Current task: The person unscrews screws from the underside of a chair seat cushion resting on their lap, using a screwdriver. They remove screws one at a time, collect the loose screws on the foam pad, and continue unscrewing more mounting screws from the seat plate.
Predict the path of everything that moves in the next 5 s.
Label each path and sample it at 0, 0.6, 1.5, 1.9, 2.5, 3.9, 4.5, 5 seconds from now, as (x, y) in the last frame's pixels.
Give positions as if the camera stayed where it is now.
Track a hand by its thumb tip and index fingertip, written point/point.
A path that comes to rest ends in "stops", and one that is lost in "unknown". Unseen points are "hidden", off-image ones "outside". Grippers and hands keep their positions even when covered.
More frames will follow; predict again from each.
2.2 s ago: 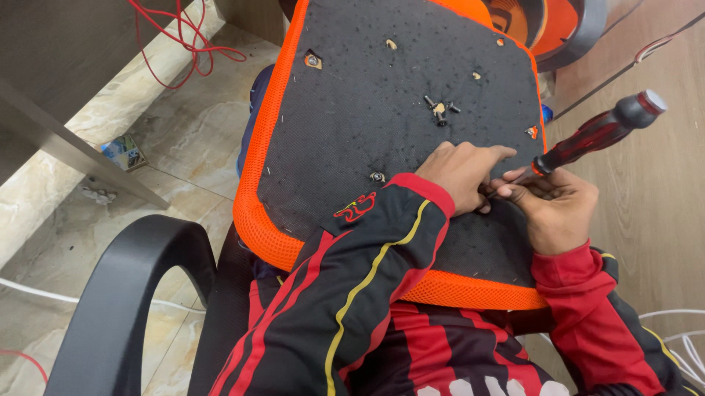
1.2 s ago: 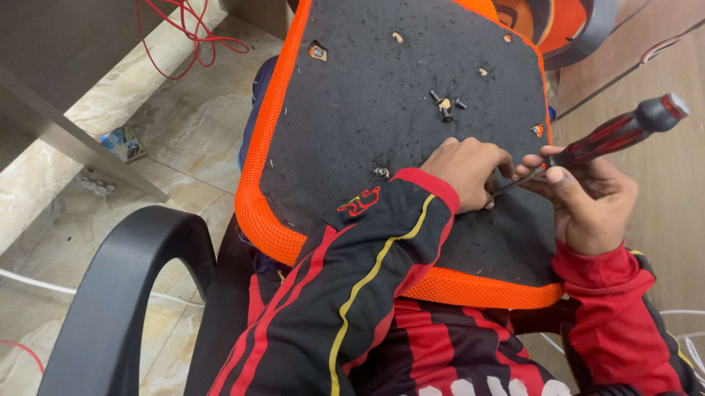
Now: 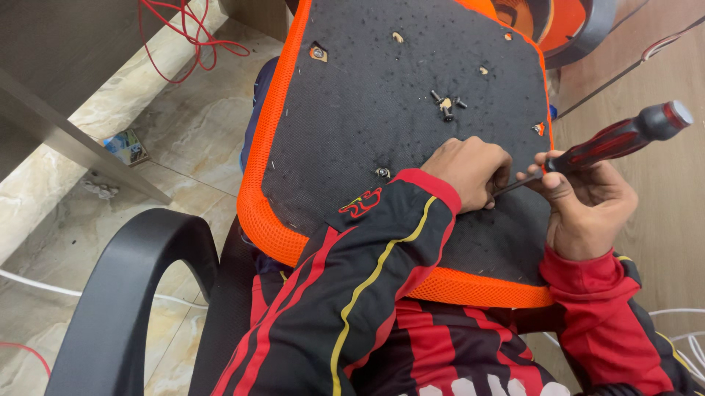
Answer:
right hand: (546, 170)/(553, 158) (554, 171)/(545, 154) (555, 180)/(541, 162) (550, 179)/(548, 159) (555, 185)/(542, 169) (562, 181)/(541, 159) (551, 178)/(544, 154) (553, 177)/(548, 161)

